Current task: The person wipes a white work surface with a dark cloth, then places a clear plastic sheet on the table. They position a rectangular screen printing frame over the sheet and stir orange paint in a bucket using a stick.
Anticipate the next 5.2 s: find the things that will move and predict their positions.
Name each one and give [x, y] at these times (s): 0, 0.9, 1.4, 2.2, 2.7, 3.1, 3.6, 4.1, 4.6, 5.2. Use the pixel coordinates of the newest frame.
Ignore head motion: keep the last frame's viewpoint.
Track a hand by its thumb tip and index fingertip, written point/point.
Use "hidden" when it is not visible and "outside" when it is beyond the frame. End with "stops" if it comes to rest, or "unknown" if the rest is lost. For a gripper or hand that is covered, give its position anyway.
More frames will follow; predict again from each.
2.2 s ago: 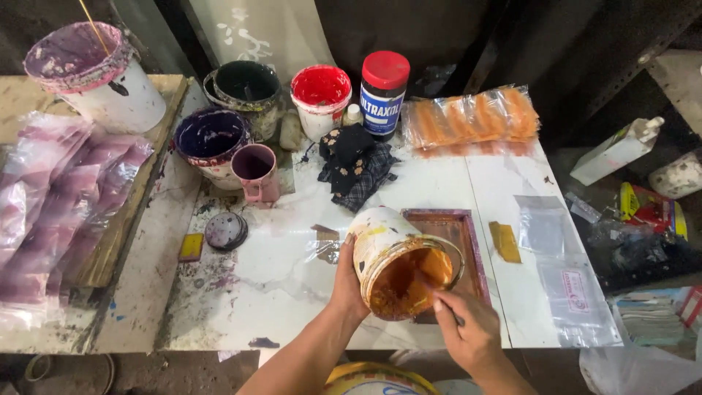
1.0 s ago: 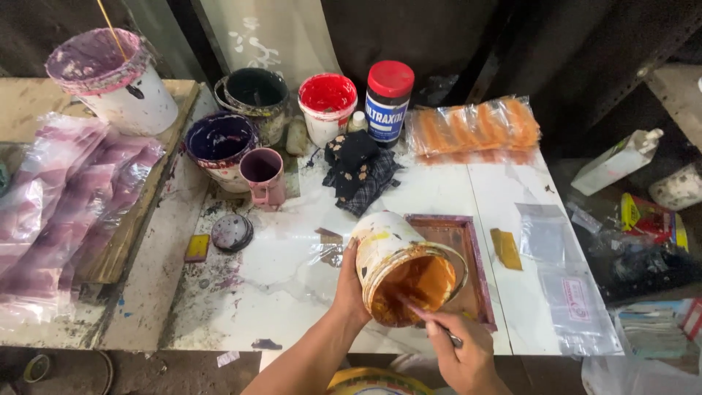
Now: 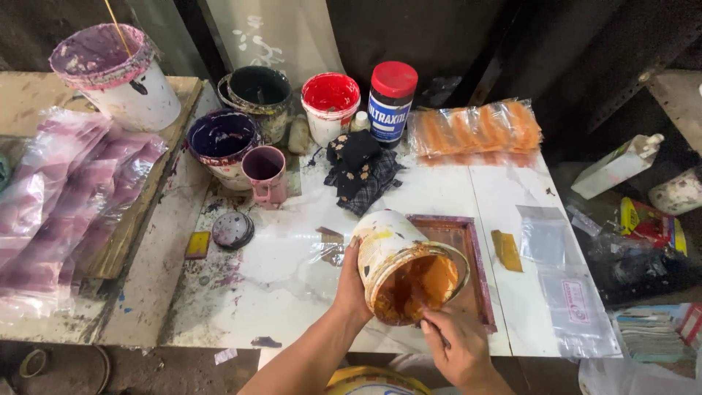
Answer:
white bucket of orange paint: [405, 268] [407, 271] [403, 268] [392, 256] [391, 257] [390, 254] [394, 255] [388, 247] [388, 247] [389, 242]
pink stirring stick: [428, 316] [445, 293] [437, 306] [454, 297] [435, 294] [437, 300] [453, 287] [453, 269] [450, 265] [463, 260]
left hand: [357, 238]/[389, 236] [358, 240]/[393, 241] [354, 240]/[387, 238] [343, 231]/[377, 226] [341, 232]/[376, 227] [340, 230]/[374, 225] [344, 230]/[377, 227] [338, 226]/[371, 223] stops
right hand: [426, 323]/[426, 313] [447, 316]/[451, 306] [438, 315]/[437, 303] [478, 324]/[475, 311] [452, 308]/[444, 298] [445, 315]/[447, 302] [477, 301]/[477, 294] [486, 285]/[485, 279] [492, 275]/[486, 280] [512, 274]/[502, 274]

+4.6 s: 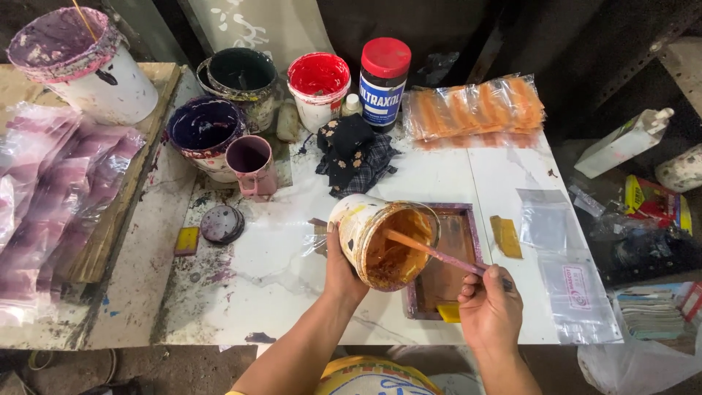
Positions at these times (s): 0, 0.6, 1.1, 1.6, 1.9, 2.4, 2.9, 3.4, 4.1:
white bucket of orange paint: [383, 242] [383, 237] [347, 230] stops
pink stirring stick: [448, 258] [461, 253] [500, 251] [477, 259] [469, 261] [472, 263] [475, 261] [476, 259] [486, 253]
left hand: [331, 223]/[365, 216] [332, 218]/[367, 211] [294, 221]/[323, 204] stops
right hand: [491, 268]/[485, 273] [512, 267]/[501, 267] [538, 263]/[533, 269] [496, 269]/[497, 267] [483, 278]/[480, 271] [487, 280]/[485, 273] [490, 276]/[492, 269] [486, 275]/[489, 265] [504, 270]/[508, 264]

